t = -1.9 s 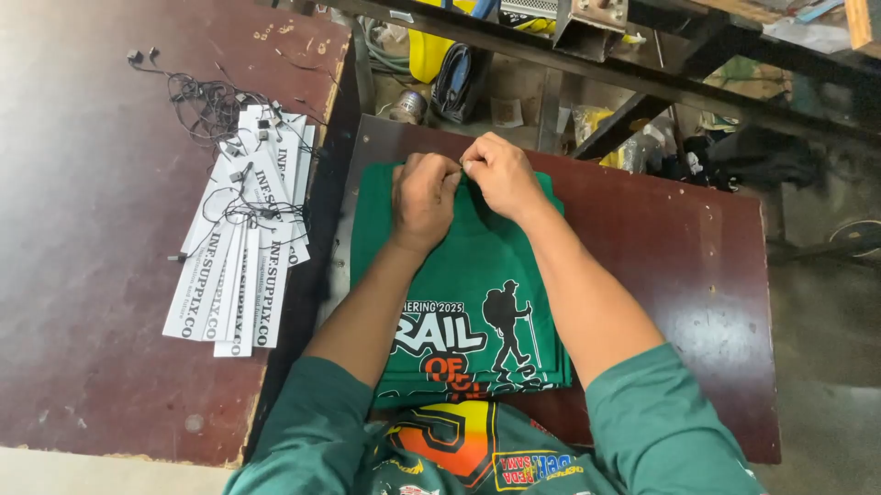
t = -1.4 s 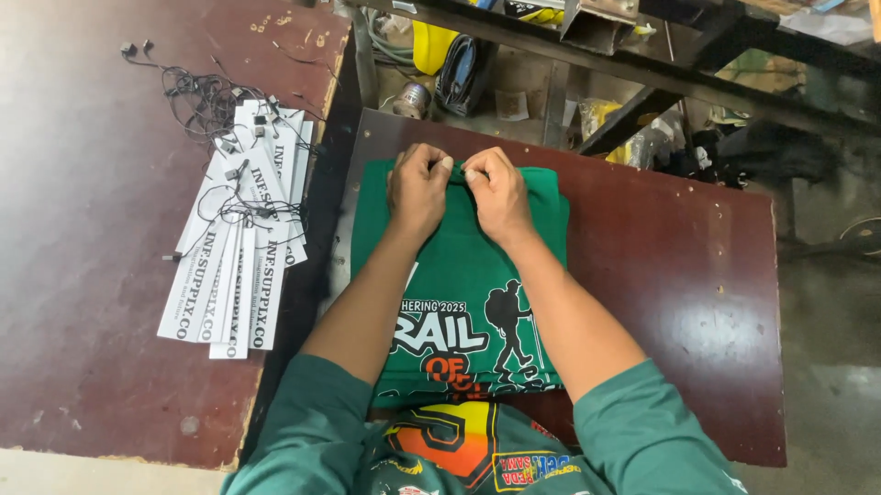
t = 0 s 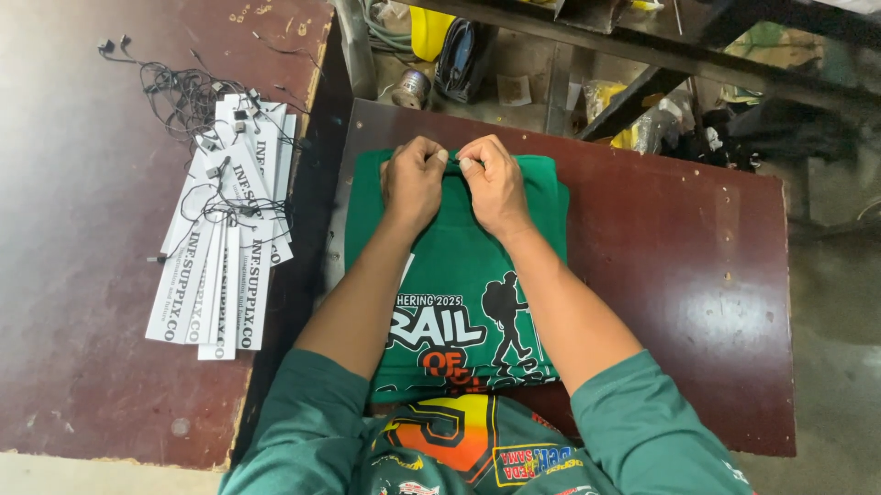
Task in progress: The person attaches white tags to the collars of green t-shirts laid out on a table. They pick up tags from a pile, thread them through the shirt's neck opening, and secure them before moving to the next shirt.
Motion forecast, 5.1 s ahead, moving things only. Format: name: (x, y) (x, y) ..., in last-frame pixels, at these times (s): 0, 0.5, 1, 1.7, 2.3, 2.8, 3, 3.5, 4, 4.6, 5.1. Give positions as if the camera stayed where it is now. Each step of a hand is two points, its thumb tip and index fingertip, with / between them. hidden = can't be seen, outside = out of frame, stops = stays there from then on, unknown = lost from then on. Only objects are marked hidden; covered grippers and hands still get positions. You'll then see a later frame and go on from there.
left hand: (442, 152)/(442, 157) (442, 154)/(441, 157) (441, 156)/(438, 159) (443, 162)/(444, 162) (446, 172)/(445, 168) (448, 168)/(446, 168) (442, 163)/(446, 162) (443, 166)/(445, 164) (440, 167)/(443, 163) stops
right hand: (464, 158)/(464, 165) (460, 159)/(464, 167) (460, 163)/(462, 169) (460, 161)/(462, 167) (461, 164)/(460, 168) (466, 177)/(465, 172) stops

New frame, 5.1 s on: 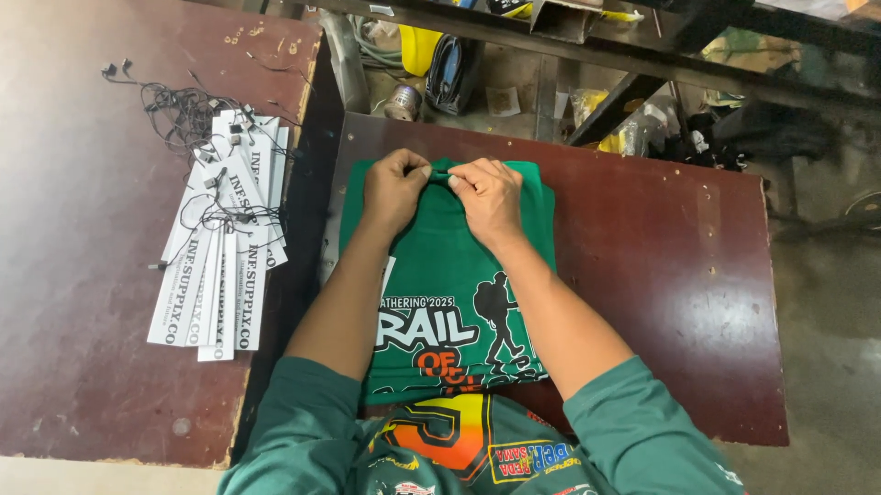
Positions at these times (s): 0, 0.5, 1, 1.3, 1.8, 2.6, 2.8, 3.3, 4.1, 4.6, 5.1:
right hand: (450, 178)/(450, 179) (450, 177)/(450, 180) (450, 177)/(450, 178) (450, 176)/(449, 178) (450, 177)/(449, 178) (448, 177)/(449, 177) (454, 175)/(457, 182) (450, 180)/(452, 174) (482, 163)/(489, 144) (488, 160)/(491, 143) (497, 161)/(495, 143)

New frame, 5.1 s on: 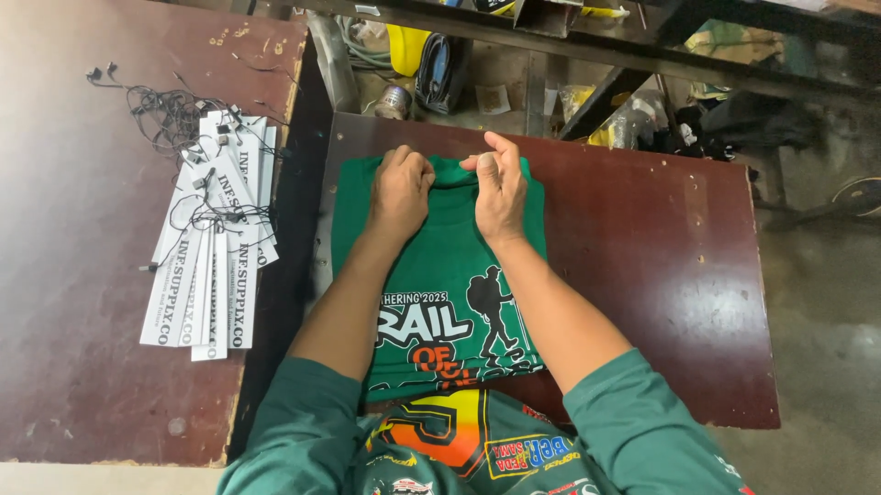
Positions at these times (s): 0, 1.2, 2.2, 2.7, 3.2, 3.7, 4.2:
left hand: (430, 174)/(425, 177) (418, 173)/(420, 171) (424, 176)/(424, 164) (426, 176)/(422, 169) (425, 180)/(421, 169) (425, 180)/(418, 149) (425, 181)/(418, 149)
right hand: (486, 154)/(484, 137) (441, 177)/(442, 176) (440, 180)/(442, 178) unknown

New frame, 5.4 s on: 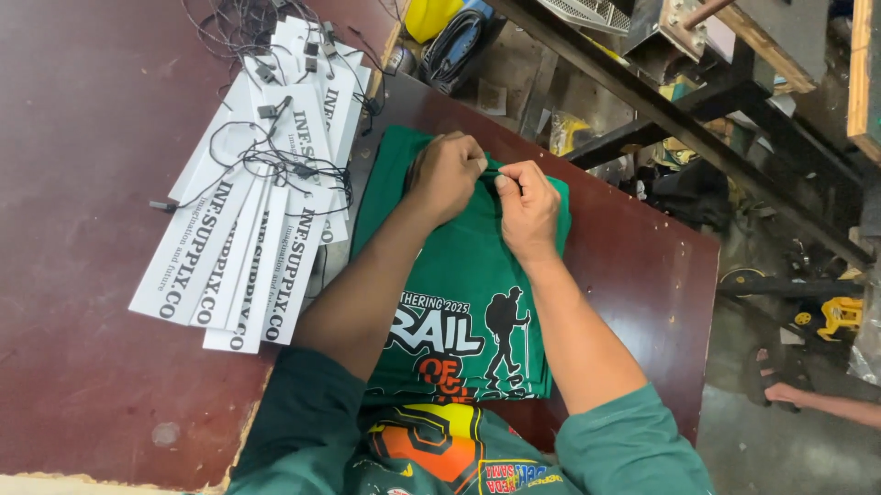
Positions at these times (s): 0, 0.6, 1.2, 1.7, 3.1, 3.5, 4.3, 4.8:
green printed t-shirt: (458, 268) (463, 270) (464, 270) (470, 271) (481, 277) (490, 281) (507, 321) (507, 321)
white tag with black string: hidden (411, 262) (413, 257) (409, 261) (407, 261) (408, 277) (409, 311) (421, 305)
left hand: (478, 158)/(479, 164) (473, 161)/(476, 160) (477, 159)/(478, 162) (475, 154)/(475, 158) (468, 149)/(471, 152) (479, 139)/(476, 135) (488, 203)/(491, 175) (492, 169)/(501, 144)
right hand: (500, 175)/(500, 176) (501, 174)/(498, 175) (496, 176)/(497, 174) (490, 175)/(495, 182) (482, 191)/(490, 174) (515, 155)/(525, 146) (537, 271)/(539, 259) (490, 212)/(497, 215)

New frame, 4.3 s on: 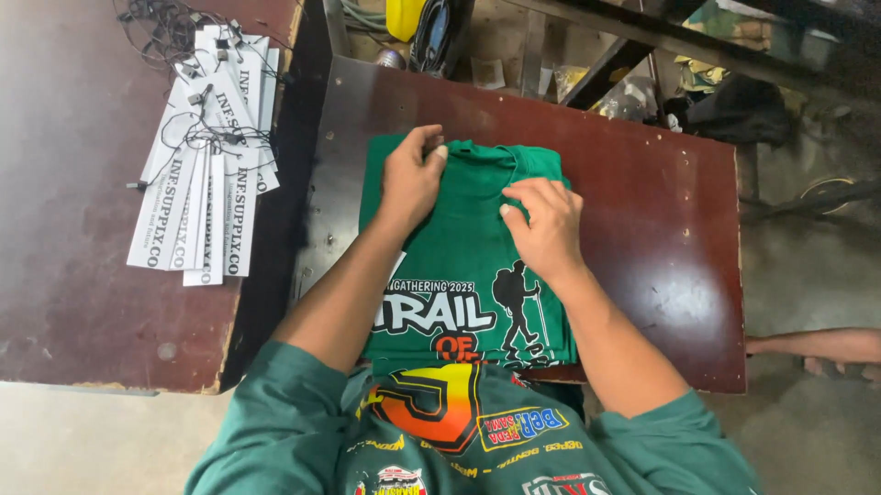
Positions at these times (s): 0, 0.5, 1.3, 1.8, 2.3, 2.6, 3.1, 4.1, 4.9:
white tag with black string: (395, 272) (403, 264) (416, 270) (429, 277) hidden hidden hidden hidden (400, 267)
left hand: (442, 159)/(440, 132) (423, 122)/(426, 98) (509, 191)/(501, 154) (458, 177)/(465, 175) (444, 173)/(447, 167) (461, 195)/(470, 191) (468, 197)/(476, 201) (459, 198)/(461, 195) (450, 129)/(450, 134)
right hand: (504, 211)/(504, 200) (447, 167)/(454, 167) (516, 149)/(511, 153) (500, 205)/(503, 185) (445, 237)/(461, 195) (465, 233)/(480, 194) (474, 205)/(470, 203) (474, 192)/(471, 201) (460, 135)/(467, 144)

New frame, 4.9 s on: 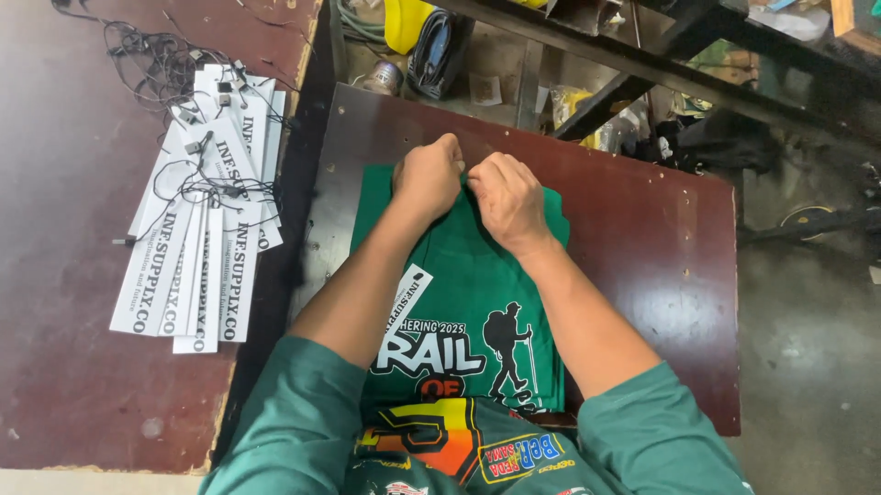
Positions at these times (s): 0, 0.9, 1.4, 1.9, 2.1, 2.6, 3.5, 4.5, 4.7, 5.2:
left hand: (457, 162)/(456, 168) (449, 146)/(449, 145) (447, 163)/(448, 162) (456, 172)/(456, 170) (453, 170)/(455, 169) (449, 172)/(455, 170) stops
right hand: (469, 175)/(476, 183) (473, 179)/(484, 165) (473, 181)/(474, 180) (478, 168)/(481, 172) (478, 182)/(484, 174) (477, 183)/(478, 183) stops

